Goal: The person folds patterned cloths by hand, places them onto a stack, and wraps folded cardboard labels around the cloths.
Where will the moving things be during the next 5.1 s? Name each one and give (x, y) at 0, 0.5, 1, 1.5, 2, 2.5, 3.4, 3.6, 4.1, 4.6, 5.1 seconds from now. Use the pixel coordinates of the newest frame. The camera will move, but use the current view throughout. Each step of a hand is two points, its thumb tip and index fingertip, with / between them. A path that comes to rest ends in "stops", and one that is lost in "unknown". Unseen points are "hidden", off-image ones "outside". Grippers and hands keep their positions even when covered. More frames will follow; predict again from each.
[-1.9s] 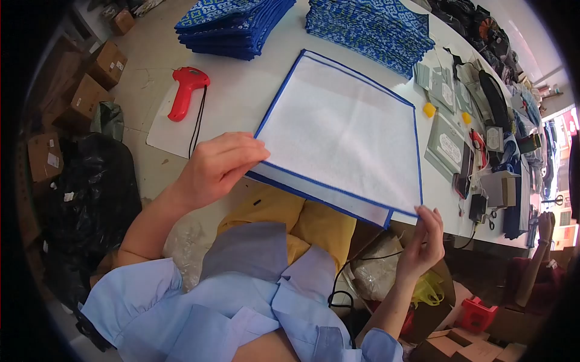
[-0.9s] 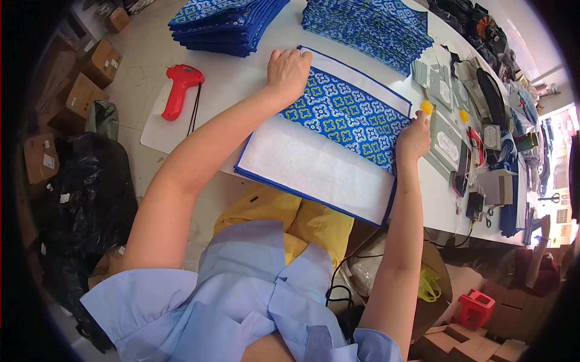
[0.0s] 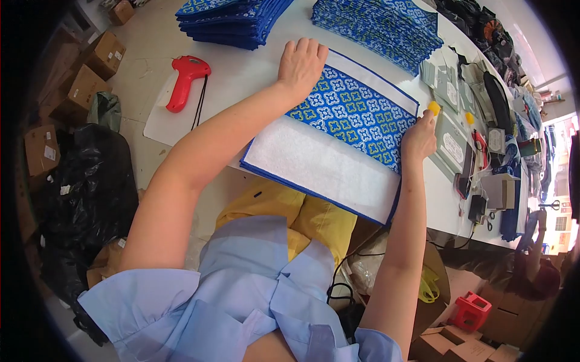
blue patterned cloth with white back: (353, 114) (355, 112) (358, 112) (351, 112) (349, 111) (352, 113) (362, 116) (367, 136) (366, 132) (359, 136) (363, 128)
left hand: (311, 57)/(314, 53) (346, 126)/(345, 96) unknown
right hand: (422, 121)/(424, 116) (421, 118)/(425, 114) (416, 143)/(422, 146) (413, 148)/(419, 144) (419, 151)/(430, 148) (409, 153)/(409, 161) (414, 149)/(416, 153) (418, 174)/(418, 175) (418, 163)/(418, 161) (417, 160)/(411, 160) (424, 158)/(419, 162)

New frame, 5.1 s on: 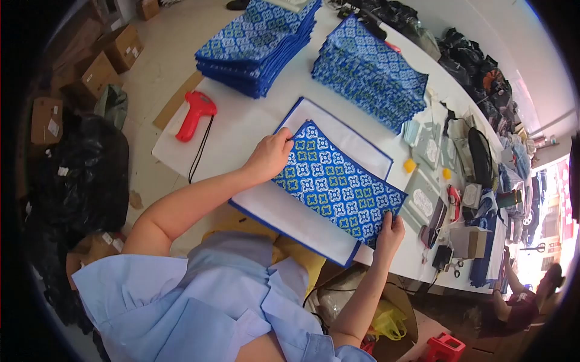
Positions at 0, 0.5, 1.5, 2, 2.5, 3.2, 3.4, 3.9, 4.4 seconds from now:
blue patterned cloth with white back: (337, 182) (407, 49) (383, 60) (379, 67) stops
blue patterned cloth with white back: (295, 215) (295, 215) (295, 215) (295, 215) (295, 215) (320, 177) (320, 180) (333, 155) (337, 149)
left hand: (291, 140)/(288, 138) (356, 2)/(356, 2) (378, 50)/(372, 39) (376, 95)/(379, 81) (323, 186)/(340, 169) (265, 180)/(275, 177) (244, 181)/(256, 180) (302, 104)/(301, 101) (302, 102)/(301, 98)
right hand: (389, 211)/(384, 215) (453, 77)/(450, 84) (395, 68)/(399, 56) (375, 127)/(387, 96) (311, 249)/(313, 232) (363, 234)/(362, 229) (371, 253)/(369, 248) (395, 171)/(397, 171) (390, 160)/(395, 164)

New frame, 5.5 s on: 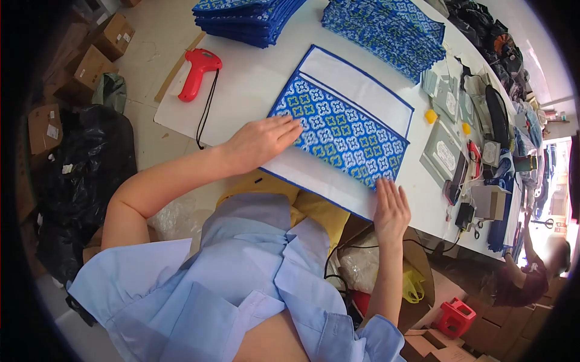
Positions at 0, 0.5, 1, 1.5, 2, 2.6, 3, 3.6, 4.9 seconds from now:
blue patterned cloth with white back: (340, 129) (330, 138) (333, 133) (334, 133) (333, 132) (335, 131) (332, 129) (340, 131) (335, 131)
left hand: (283, 139)/(297, 126) (310, 87)/(314, 81) (312, 81)/(311, 78) (310, 82)/(309, 80) (310, 81)/(310, 79) (310, 81)/(309, 79) (310, 82)/(312, 77) (306, 161)/(316, 125) (300, 74)/(300, 71)
right hand: (384, 195)/(383, 179) (392, 146)/(390, 136) (396, 134)/(396, 127) (397, 132)/(397, 125) (393, 134)/(392, 130) (397, 130)/(395, 124) (351, 145)/(364, 122) (359, 176)/(375, 155) (397, 144)/(398, 133)

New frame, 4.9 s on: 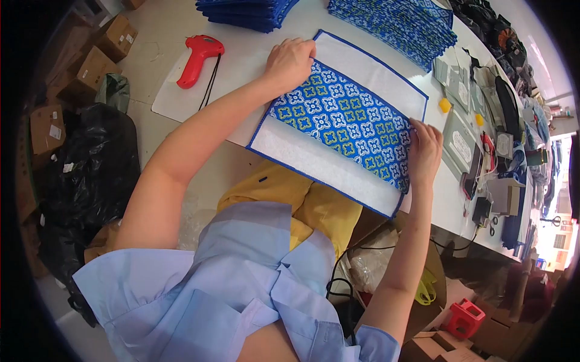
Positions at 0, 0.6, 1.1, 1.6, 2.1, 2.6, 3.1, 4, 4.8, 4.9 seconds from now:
blue patterned cloth with white back: (346, 119) (347, 119) (348, 117) (343, 116) (361, 124) (363, 123) stops
left hand: (308, 57)/(307, 55) (309, 57)/(308, 56) (312, 55)/(315, 49) (289, 52)/(293, 45) (331, 111)/(338, 82) stops
right hand: (414, 132)/(414, 120) (418, 125)/(416, 116) (415, 120)/(413, 112) (406, 122)/(404, 115) (408, 121)/(408, 118) (410, 122)/(411, 118) (415, 124)/(414, 119) stops

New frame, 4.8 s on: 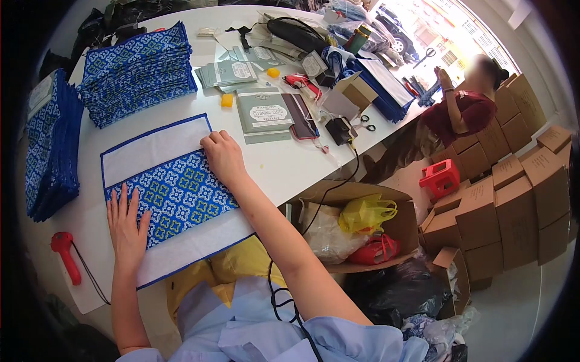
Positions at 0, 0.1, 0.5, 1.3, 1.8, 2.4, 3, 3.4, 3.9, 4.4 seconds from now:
blue patterned cloth with white back: (174, 193) (175, 193) (166, 198) (160, 204) (177, 234) (185, 235) (185, 235) (175, 224) (136, 29) (138, 54)
right hand: (208, 147)/(204, 145) (209, 148)/(205, 145) (202, 149)/(186, 130) (232, 208)/(214, 196) (259, 241)/(242, 229) (267, 215)/(265, 220) (259, 222)/(259, 212) (257, 201)/(258, 202) (193, 12)/(197, 10) (185, 32)/(192, 36)

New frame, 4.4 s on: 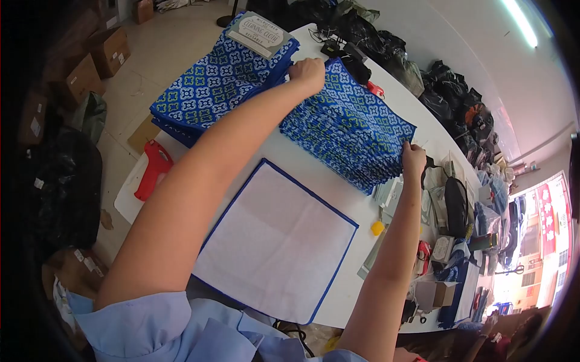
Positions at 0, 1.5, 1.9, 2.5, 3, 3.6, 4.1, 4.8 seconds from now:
blue patterned cloth with white back: (361, 113) (352, 108) (351, 115) (328, 175) stops
blue patterned cloth with white back: (276, 240) (276, 240) (276, 240) (276, 240) (265, 258) (275, 265) (271, 274) (295, 221)
left hand: (319, 72)/(313, 68) (355, 118)/(351, 91) (357, 109)/(358, 88) (299, 249)/(316, 230) (300, 249)/(314, 229) (218, 260)/(231, 260) (213, 262)/(220, 258) (263, 178)/(264, 165)
right hand: (404, 141)/(405, 147) (368, 125)/(382, 115) (376, 123)/(394, 107) (266, 309)/(265, 292) (287, 301)/(284, 296) (320, 311)/(322, 308) (330, 314)/(332, 311) (349, 237)/(359, 230)

